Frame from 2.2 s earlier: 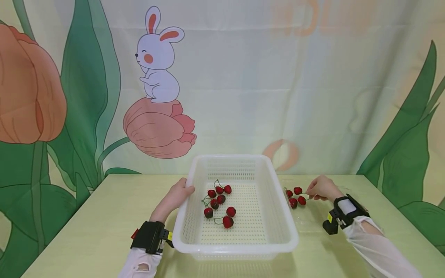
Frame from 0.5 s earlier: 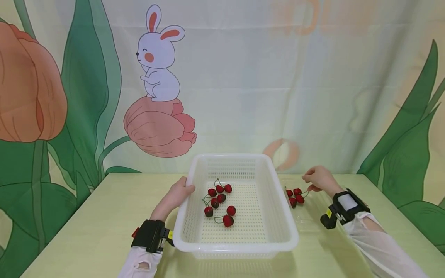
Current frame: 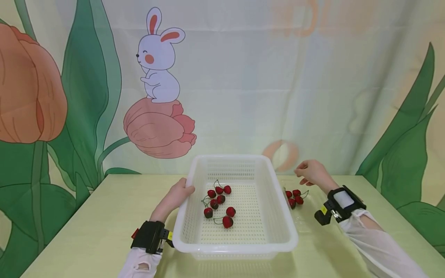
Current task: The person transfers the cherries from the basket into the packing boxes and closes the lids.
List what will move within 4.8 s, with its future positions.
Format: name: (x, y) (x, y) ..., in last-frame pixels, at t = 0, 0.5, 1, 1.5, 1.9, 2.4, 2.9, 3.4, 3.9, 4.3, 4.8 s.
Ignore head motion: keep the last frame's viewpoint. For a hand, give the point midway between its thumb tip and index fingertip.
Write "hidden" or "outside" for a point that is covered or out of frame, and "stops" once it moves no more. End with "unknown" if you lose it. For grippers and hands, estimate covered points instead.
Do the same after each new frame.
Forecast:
right hand: (283, 167) (272, 160) (260, 157) (245, 158) (229, 164) (217, 171) (215, 175) (212, 177) (213, 180) (217, 182) (219, 180)

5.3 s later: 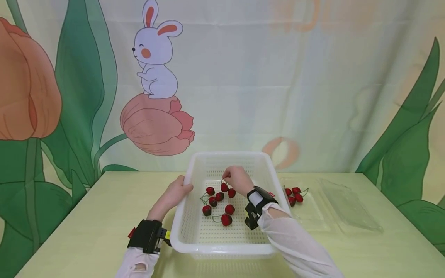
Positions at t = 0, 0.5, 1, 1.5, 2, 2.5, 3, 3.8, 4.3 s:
pair of red cherries: (228, 189) (226, 182) (225, 177) (220, 169) (219, 160) (228, 153) (244, 150) (275, 151) (287, 159)
right hand: (219, 174) (219, 168) (219, 163) (218, 155) (219, 147) (227, 140) (243, 137) (273, 140) (284, 148)

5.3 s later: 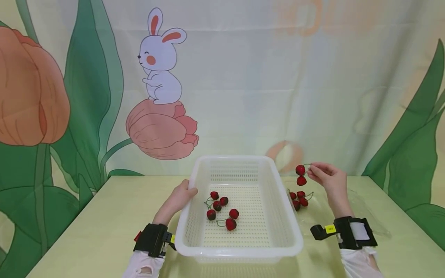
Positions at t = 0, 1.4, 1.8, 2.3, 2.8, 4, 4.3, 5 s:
pair of red cherries: (301, 175) (320, 191) (318, 195) (314, 197) stops
right hand: (299, 163) (307, 173) (305, 179) (301, 182) (300, 182) (301, 175) (300, 172) (294, 165)

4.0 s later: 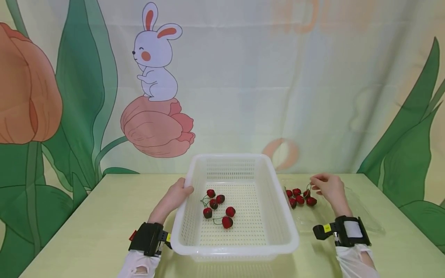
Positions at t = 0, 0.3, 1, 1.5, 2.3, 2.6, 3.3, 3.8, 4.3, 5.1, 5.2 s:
right hand: (297, 173) (296, 170) (290, 163) (274, 150) (239, 162) (226, 172) (214, 188) (211, 196) (209, 204) (214, 213) (215, 214)

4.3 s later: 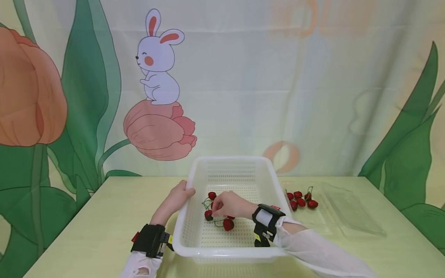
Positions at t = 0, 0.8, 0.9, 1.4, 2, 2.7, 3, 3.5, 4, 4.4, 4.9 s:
pair of red cherries: (229, 222) (230, 224) (232, 225) (235, 223) (230, 215) (227, 213) (227, 213) (225, 207) (223, 199) (223, 189) (224, 187)
right hand: (210, 207) (214, 216) (216, 217) (217, 216) (216, 201) (217, 196) (217, 195) (218, 191) (219, 185) (219, 176) (219, 173)

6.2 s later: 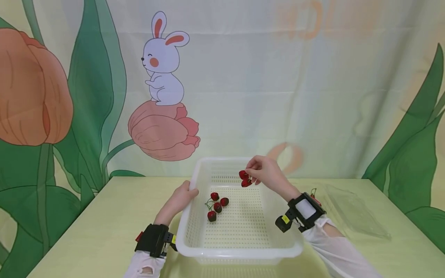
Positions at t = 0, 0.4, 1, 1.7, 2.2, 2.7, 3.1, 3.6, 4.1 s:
pair of red cherries: (245, 178) (248, 178) (259, 171) (275, 169) (285, 171) (295, 178) (299, 184) (302, 193) (303, 203)
right hand: (239, 167) (242, 166) (251, 160) (267, 157) (276, 159) (284, 166) (287, 171) (290, 177) (290, 187)

